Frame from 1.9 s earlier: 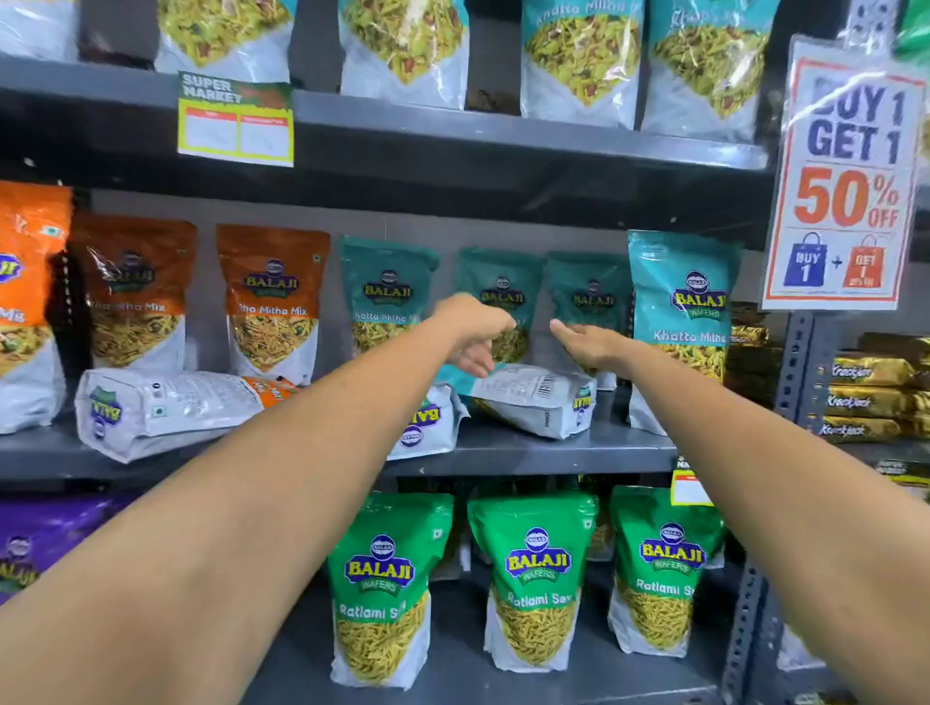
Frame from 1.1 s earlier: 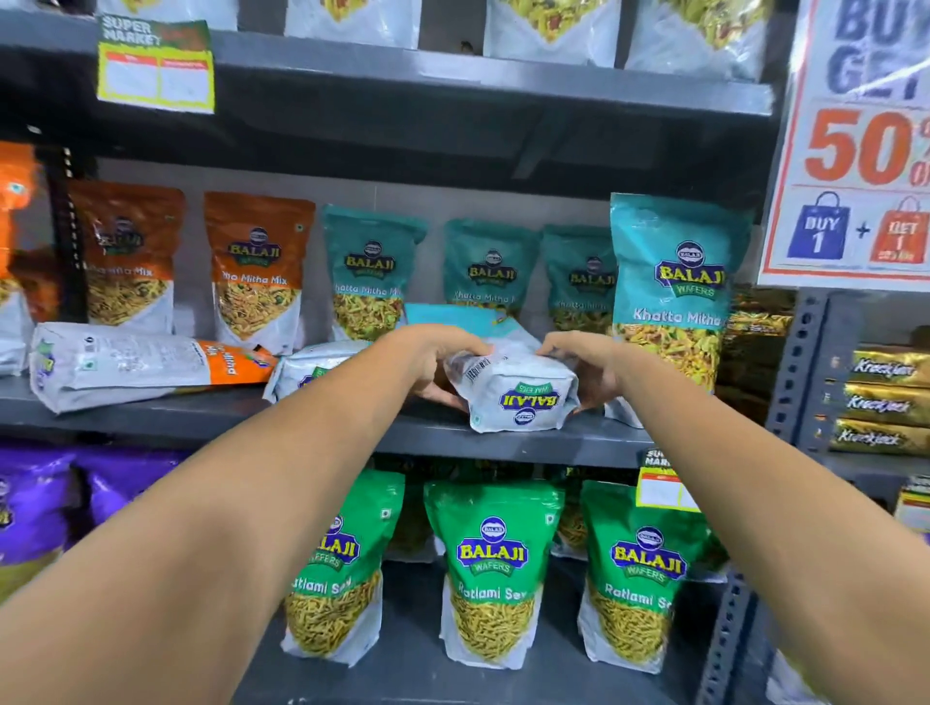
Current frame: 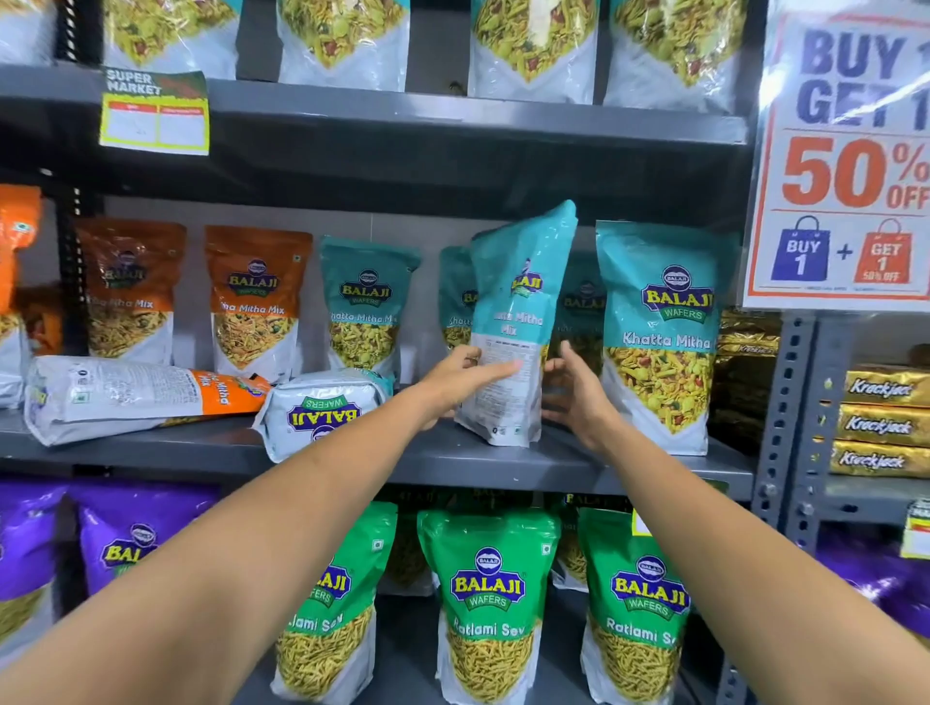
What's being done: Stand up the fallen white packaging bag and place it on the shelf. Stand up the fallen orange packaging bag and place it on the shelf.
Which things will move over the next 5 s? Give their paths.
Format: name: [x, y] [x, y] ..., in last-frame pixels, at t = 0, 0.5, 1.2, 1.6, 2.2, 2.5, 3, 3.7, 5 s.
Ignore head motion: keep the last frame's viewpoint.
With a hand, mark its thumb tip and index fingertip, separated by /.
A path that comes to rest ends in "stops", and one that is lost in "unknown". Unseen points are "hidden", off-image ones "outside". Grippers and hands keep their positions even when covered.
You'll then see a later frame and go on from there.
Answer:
teal and white Khatta Mitha Mix bag: [323, 410] [323, 410] [323, 410] [323, 410] [294, 341] [308, 314] [316, 314] [335, 314] [316, 312]
orange and white Tikha Mitha Mix bag: [141, 397] [141, 397] [141, 397] [141, 397] [141, 397] [141, 397] [141, 397] [141, 397] [158, 378]
left hand: [515, 365]/[494, 357] [499, 402]/[472, 371] [436, 314]/[409, 296] [310, 382]/[276, 408] [324, 340]/[315, 328] [328, 342]/[311, 304] [311, 335]/[328, 359] [321, 372]/[323, 340] [140, 344]/[141, 334]
right hand: [558, 344]/[532, 372] [532, 350]/[544, 352] [533, 338]/[578, 318] [372, 355]/[403, 398] [363, 348]/[382, 337] [372, 360]/[399, 326] [373, 364]/[382, 357] [373, 370]/[394, 351] [152, 350]/[189, 346]

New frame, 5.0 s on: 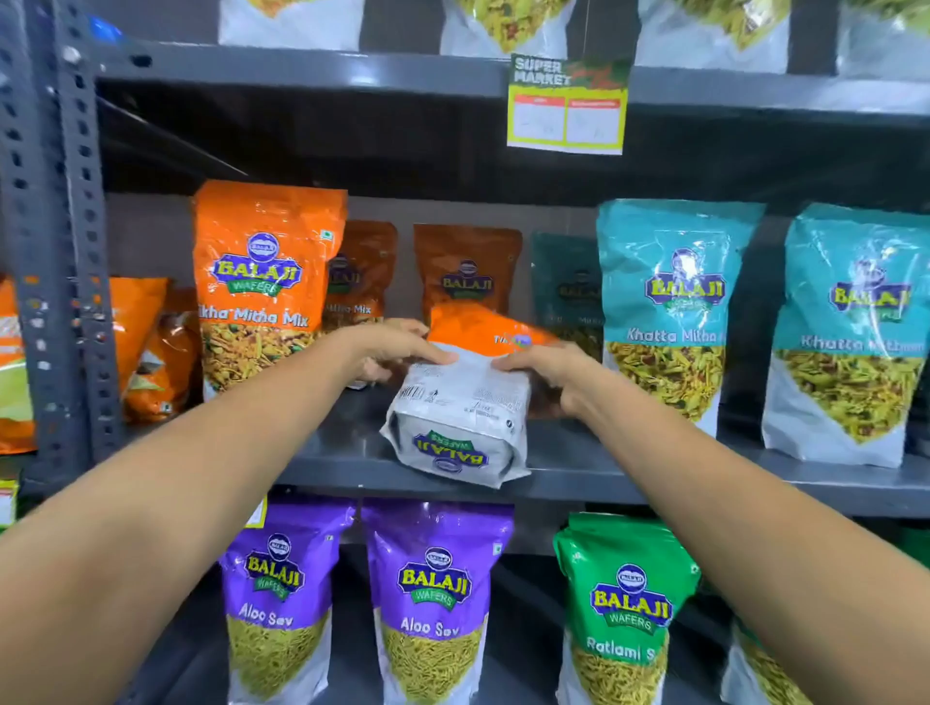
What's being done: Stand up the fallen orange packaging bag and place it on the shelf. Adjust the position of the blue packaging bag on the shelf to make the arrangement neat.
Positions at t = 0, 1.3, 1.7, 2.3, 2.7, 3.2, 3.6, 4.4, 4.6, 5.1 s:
teal and white Khatta Mitha Mix bag: [670, 320] [670, 320] [670, 320] [670, 320] [670, 320] [670, 320] [670, 320] [658, 326] [652, 328] [647, 327]
orange and white Tikha Mitha Mix bag: [465, 395] [470, 315] [468, 317] [470, 316] [462, 316] [454, 317] [453, 315] [439, 315] stops
left hand: [458, 360]/[445, 348] [456, 416]/[457, 380] [409, 353]/[406, 347] [398, 314]/[397, 312] [428, 326]/[402, 317] [438, 372]/[409, 331] [424, 363]/[379, 337] [631, 389]/[596, 357] [616, 389]/[588, 355] [594, 310]/[581, 305]
right hand: [488, 369]/[507, 361] [492, 369]/[507, 361] [526, 335]/[523, 336] [535, 312]/[533, 314] [501, 337]/[513, 325] [462, 375]/[491, 344] [490, 364]/[530, 344] [688, 394]/[706, 370] [687, 395]/[704, 374] [717, 313]/[718, 318]

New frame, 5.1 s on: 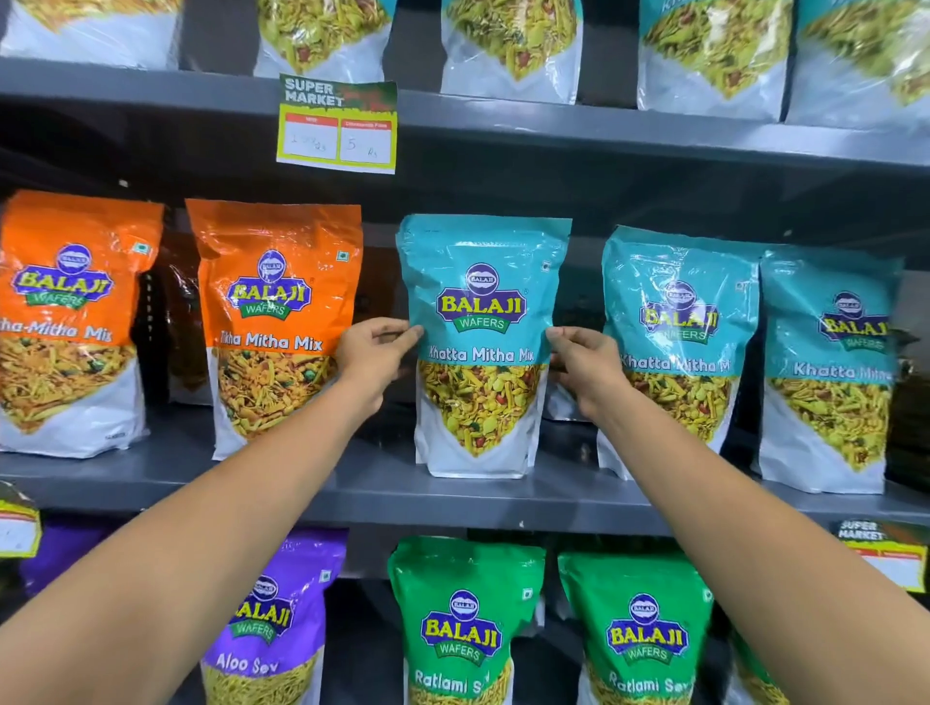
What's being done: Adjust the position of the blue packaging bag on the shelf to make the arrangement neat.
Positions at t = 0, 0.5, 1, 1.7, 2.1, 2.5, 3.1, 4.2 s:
left hand: [420, 328]/[413, 323] [420, 376]/[420, 372] [440, 406]/[424, 358] [423, 387]/[398, 383] [594, 425]/[585, 433] [601, 379]/[604, 386] [592, 383]/[602, 380] [669, 386]/[610, 347]
right hand: [546, 332]/[543, 337] [547, 376]/[544, 375] [511, 406]/[518, 367] [533, 419]/[552, 418] [733, 403]/[737, 411] [735, 380]/[731, 391] [739, 353]/[728, 355] [716, 413]/[711, 370]

